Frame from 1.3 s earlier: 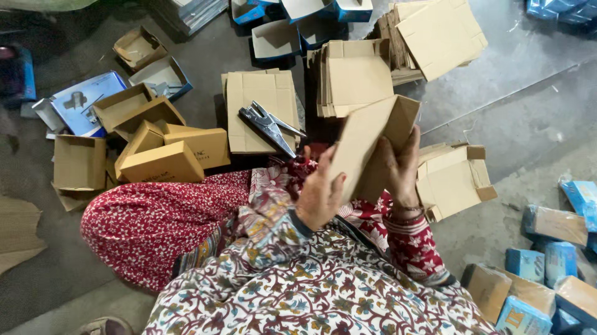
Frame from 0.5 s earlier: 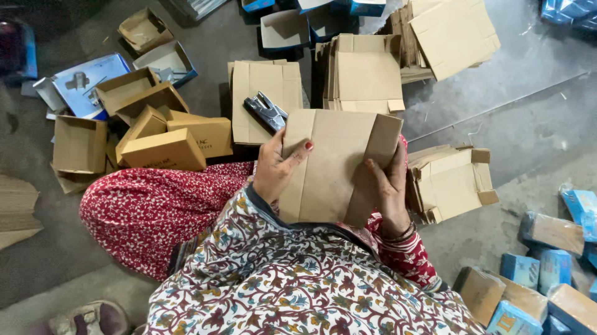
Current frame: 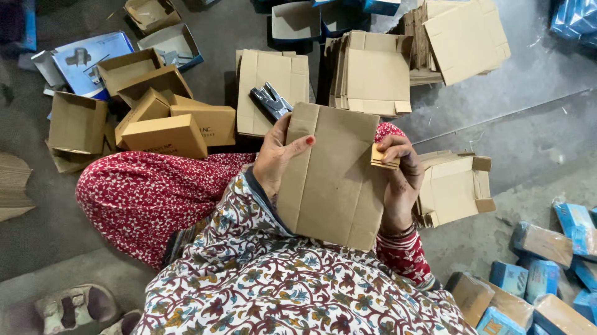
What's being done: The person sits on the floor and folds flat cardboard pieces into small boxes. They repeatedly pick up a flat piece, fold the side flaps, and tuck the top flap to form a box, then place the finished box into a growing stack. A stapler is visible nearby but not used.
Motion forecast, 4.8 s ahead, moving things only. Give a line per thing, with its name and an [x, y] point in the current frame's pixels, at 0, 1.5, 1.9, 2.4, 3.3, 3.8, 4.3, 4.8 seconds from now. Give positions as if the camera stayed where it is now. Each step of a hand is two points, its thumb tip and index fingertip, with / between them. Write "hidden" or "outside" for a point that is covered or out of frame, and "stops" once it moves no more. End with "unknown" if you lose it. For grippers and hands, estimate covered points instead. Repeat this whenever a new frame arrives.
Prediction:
bunch of brown cardboard box blanks: [331, 175] [350, 179] [342, 179] [332, 182] [337, 180] [339, 193] [337, 172] [434, 179]
left hand: [310, 139]/[308, 118] [317, 147]/[317, 137] [319, 142]/[318, 130] [320, 141]/[316, 122] [313, 140]/[316, 119] [315, 157]/[337, 149] [322, 136]/[332, 121] [318, 140]/[322, 122]
right hand: [387, 161]/[388, 162] [396, 163]/[402, 132] [384, 162]/[392, 133] [382, 168]/[387, 160] [377, 152]/[380, 138] [370, 161]/[359, 150] [368, 157]/[388, 122] [455, 200]/[496, 191]

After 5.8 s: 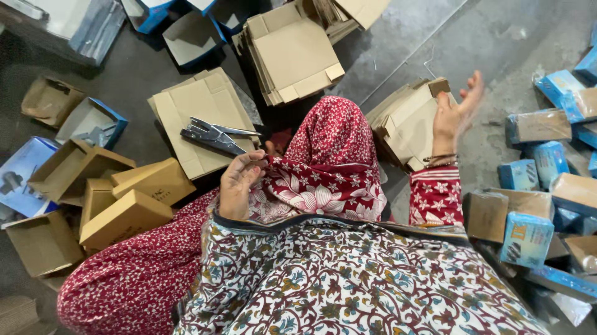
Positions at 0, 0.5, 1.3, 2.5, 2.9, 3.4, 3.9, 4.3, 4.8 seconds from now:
bunch of brown cardboard box blanks: [366, 6] outside outside [253, 189] [232, 223] [213, 251] [236, 236] [245, 210] [263, 186]
left hand: [259, 167]/[260, 155] [263, 160]/[265, 148] [266, 157]/[268, 147] [269, 172]/[254, 152] [258, 189]/[244, 172] [255, 189]/[237, 171] [255, 176]/[253, 163] [265, 171]/[257, 148] [285, 184]/[260, 156]
right hand: [440, 90]/[480, 66] outside outside/[348, 6] [329, 150]/[323, 124] [322, 185]/[316, 153] [323, 169]/[320, 131] [321, 168]/[310, 138] [327, 150]/[330, 112] [327, 145]/[343, 117]

